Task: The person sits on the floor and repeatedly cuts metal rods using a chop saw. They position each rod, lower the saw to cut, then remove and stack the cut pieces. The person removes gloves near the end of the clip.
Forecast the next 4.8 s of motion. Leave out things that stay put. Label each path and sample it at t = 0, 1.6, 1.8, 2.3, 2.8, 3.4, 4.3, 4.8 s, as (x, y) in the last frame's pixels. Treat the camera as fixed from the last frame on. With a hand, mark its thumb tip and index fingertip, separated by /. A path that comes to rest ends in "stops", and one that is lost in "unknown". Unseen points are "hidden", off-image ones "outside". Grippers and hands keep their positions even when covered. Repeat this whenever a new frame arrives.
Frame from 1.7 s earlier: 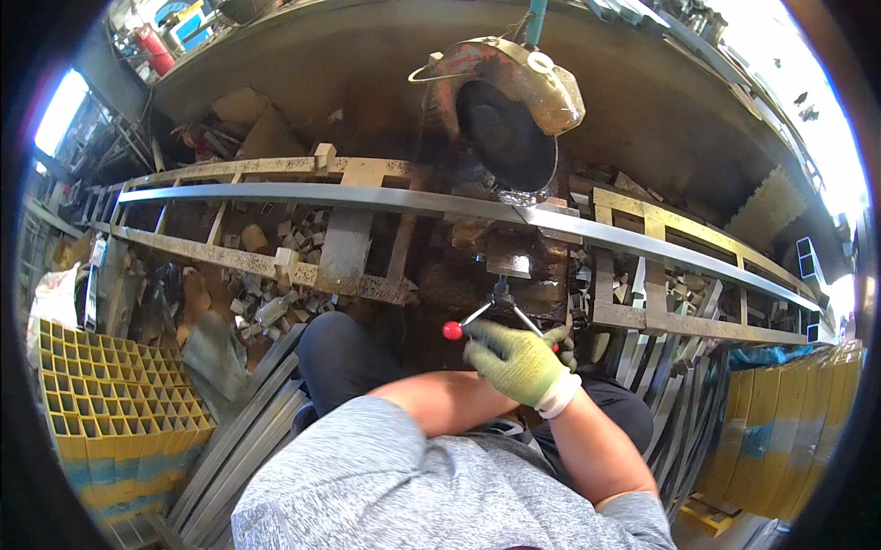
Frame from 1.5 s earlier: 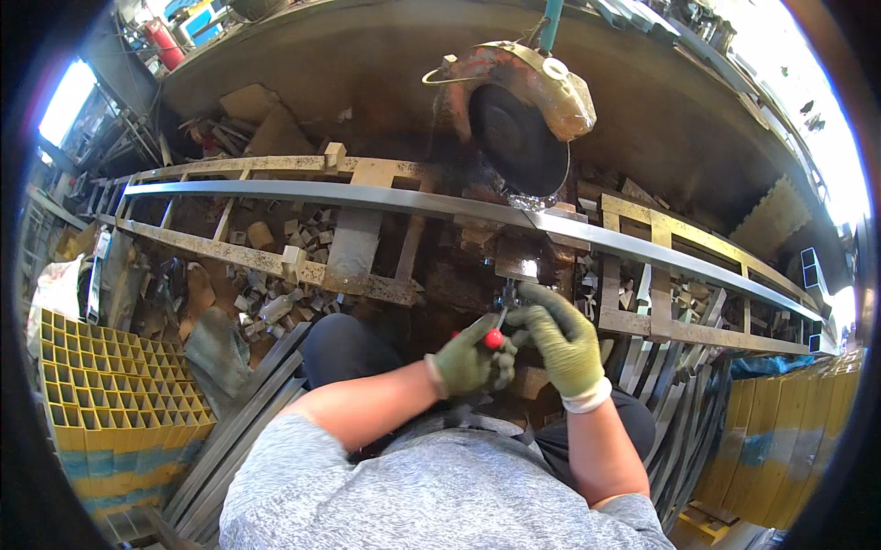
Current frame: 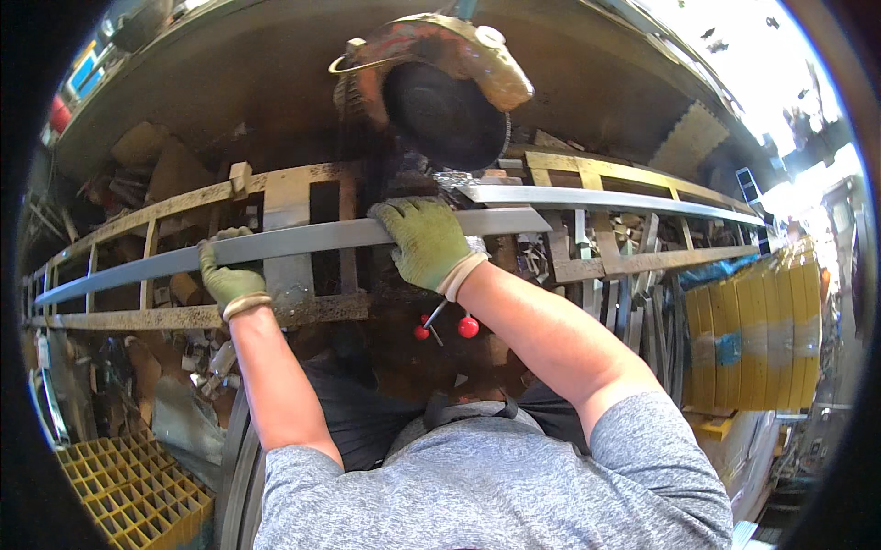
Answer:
grey square metal tube: (237, 250) outside outside outside (243, 519) hidden hidden hidden
left hand: (199, 246)/(214, 240) (244, 490)/(240, 480) (241, 496)/(242, 489) (232, 473)/(238, 462) (233, 501)/(253, 508) (245, 384)/(238, 364) (560, 205)/(557, 187) (511, 239)/(531, 206)
right hand: (392, 247)/(374, 213) (343, 362)/(301, 353) (306, 395)/(265, 391) (259, 473)/(220, 474) (339, 377)/(307, 362) (572, 235)/(571, 228) (610, 205)/(595, 198) (576, 206)/(562, 220)

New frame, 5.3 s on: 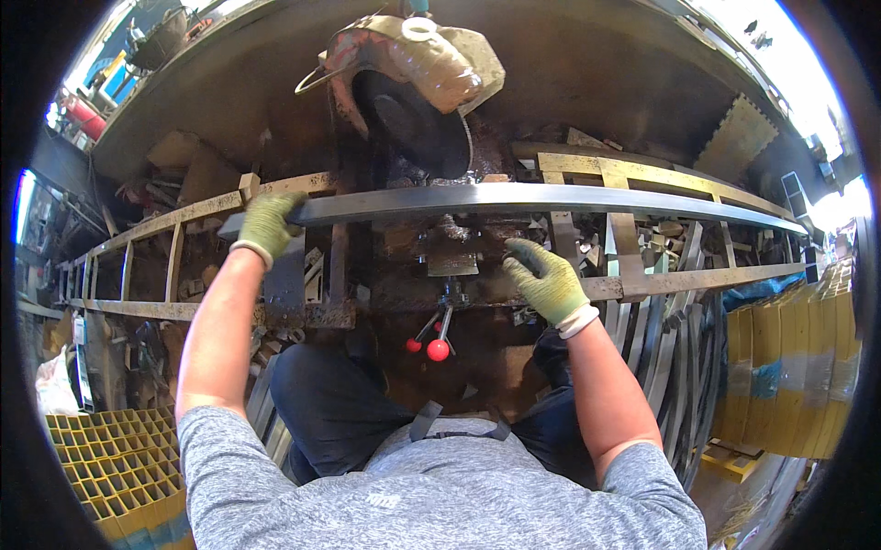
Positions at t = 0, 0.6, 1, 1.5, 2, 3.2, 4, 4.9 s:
long grey square metal tube: (551, 197) (443, 205) (382, 211) (356, 213) (342, 213) (475, 205) (445, 205) (445, 205)
vise handle with red knobs: (440, 327) (440, 327) (440, 327) (440, 327) (440, 327) (444, 315) stops
left hand: (295, 229)/(304, 200) (349, 239)/(351, 201) (244, 249)/(252, 219) (306, 230)/(312, 210) (276, 231)/(289, 211) (346, 227)/(350, 202) (423, 322)/(409, 301) (416, 288)/(404, 271)
right hand: (505, 265)/(508, 244) (519, 245)/(516, 228) (530, 252)/(527, 233) (514, 261)/(509, 243) (507, 255)/(501, 237) (476, 336)/(482, 324) (460, 349)/(487, 317) (471, 330)/(473, 315)

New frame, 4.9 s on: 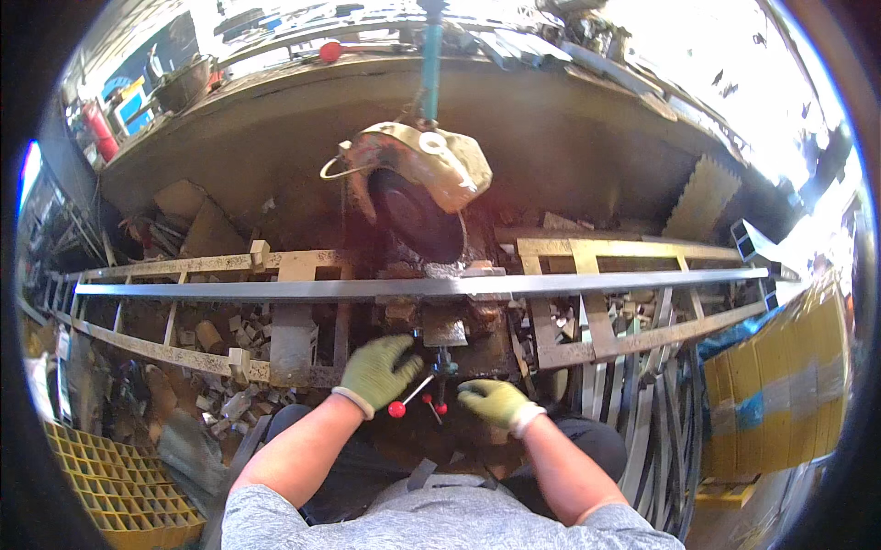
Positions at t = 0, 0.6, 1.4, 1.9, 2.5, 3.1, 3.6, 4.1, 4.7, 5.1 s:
chop saw head with blue lever: (413, 181) (428, 182) (439, 196) (440, 204) (438, 209) (439, 210) (439, 215) (447, 219) (447, 222) (453, 227)
left hand: (413, 356)/(402, 341) (362, 292)/(353, 280) (355, 290)/(348, 275) (356, 291)/(350, 275) (356, 290)/(349, 275) (355, 290)/(349, 276) (352, 290)/(347, 276) (348, 289)/(342, 275) (348, 291)/(343, 275) (385, 318)/(381, 293)
right hand: (460, 394)/(461, 382) outside outside outside outside outside outside (650, 4)/(622, 18) (662, 49)/(641, 48) (689, 87)/(676, 80)

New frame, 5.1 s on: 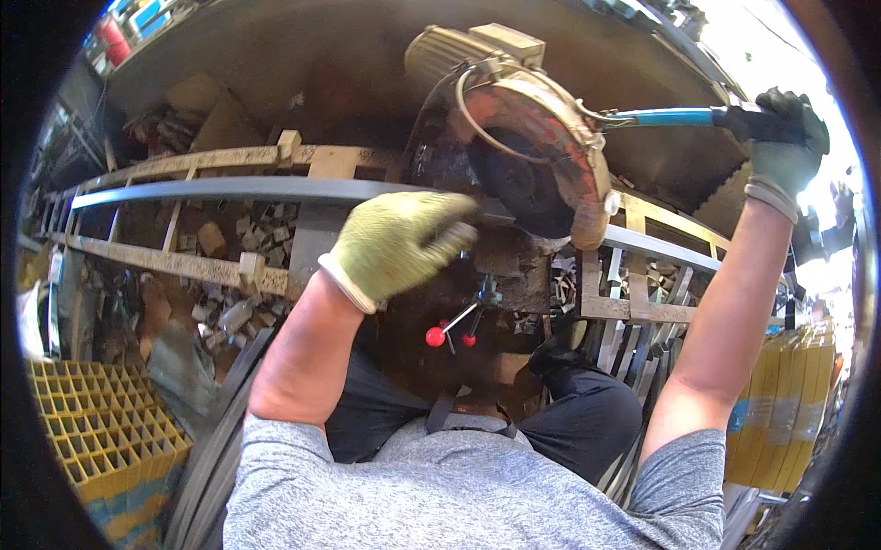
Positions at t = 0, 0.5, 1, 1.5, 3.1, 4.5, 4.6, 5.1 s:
chop saw head with blue lever: (530, 148) (538, 151) (546, 153) (533, 157) (518, 106) (501, 88) stops
vise handle with red knobs: (463, 315) (463, 315) (463, 315) (463, 315) (463, 315) (460, 294) (466, 293) (479, 307)
left hand: (467, 234)/(465, 205) (610, 458)/(665, 423) (588, 410)/(628, 354) (418, 255)/(413, 249) (469, 290)/(459, 287) (454, 319)/(437, 315) (451, 323)/(436, 317) (505, 320)/(520, 329)

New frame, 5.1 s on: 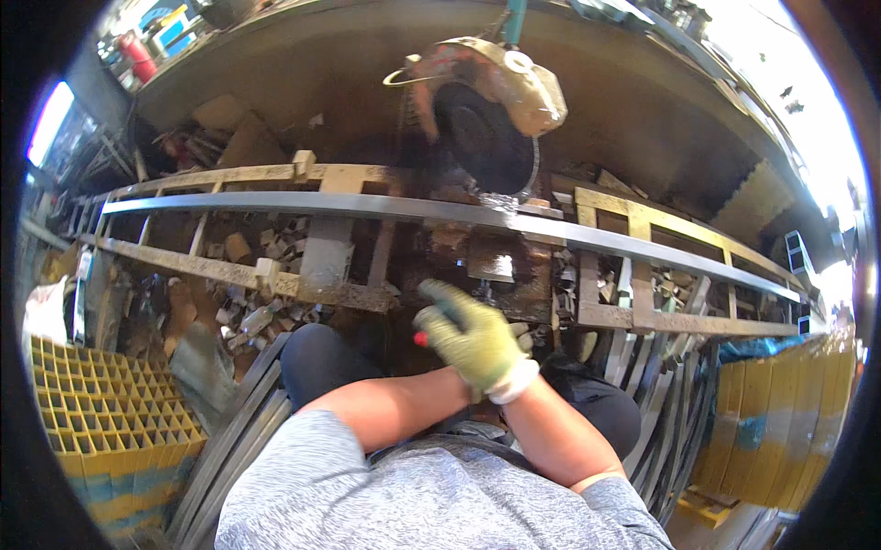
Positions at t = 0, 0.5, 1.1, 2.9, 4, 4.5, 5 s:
grey square metal tube: (289, 201) (286, 199) (257, 236) (214, 484) (229, 446) hidden hidden
left hand: (502, 327)/(517, 336) (373, 197)/(375, 213) (356, 243)/(371, 251) (221, 470)/(213, 447) (231, 449)/(240, 437) (219, 389)/(219, 382) (408, 284)/(414, 258)
right hand: (433, 321)/(434, 295) (518, 333)/(513, 315) (463, 285)/(463, 243) (396, 319)/(364, 296) (289, 379)/(264, 359) (499, 317)/(509, 286) (621, 243)/(610, 248)

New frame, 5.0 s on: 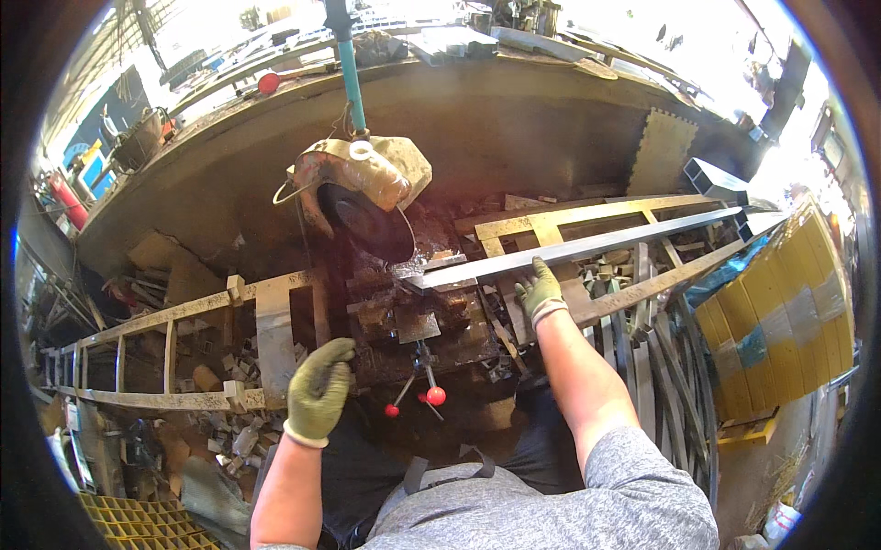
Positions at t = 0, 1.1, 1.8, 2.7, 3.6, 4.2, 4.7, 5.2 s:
long grey square metal tube: (585, 245) (697, 360) (681, 415) (658, 395) (624, 467) (643, 387) hidden hidden
left hand: (344, 367)/(341, 344) (593, 494)/(602, 449) (493, 433)/(498, 404) (418, 415)/(421, 394) (448, 387)/(455, 367) (421, 403)/(426, 379) (475, 371)/(487, 348) (460, 357)/(473, 337)
right hand: (537, 255)/(531, 264) (680, 339)/(672, 340) (613, 511)/(632, 504) (614, 435)/(625, 432) outside (641, 440)/(650, 430) (675, 187)/(667, 186) (675, 179)/(668, 170)

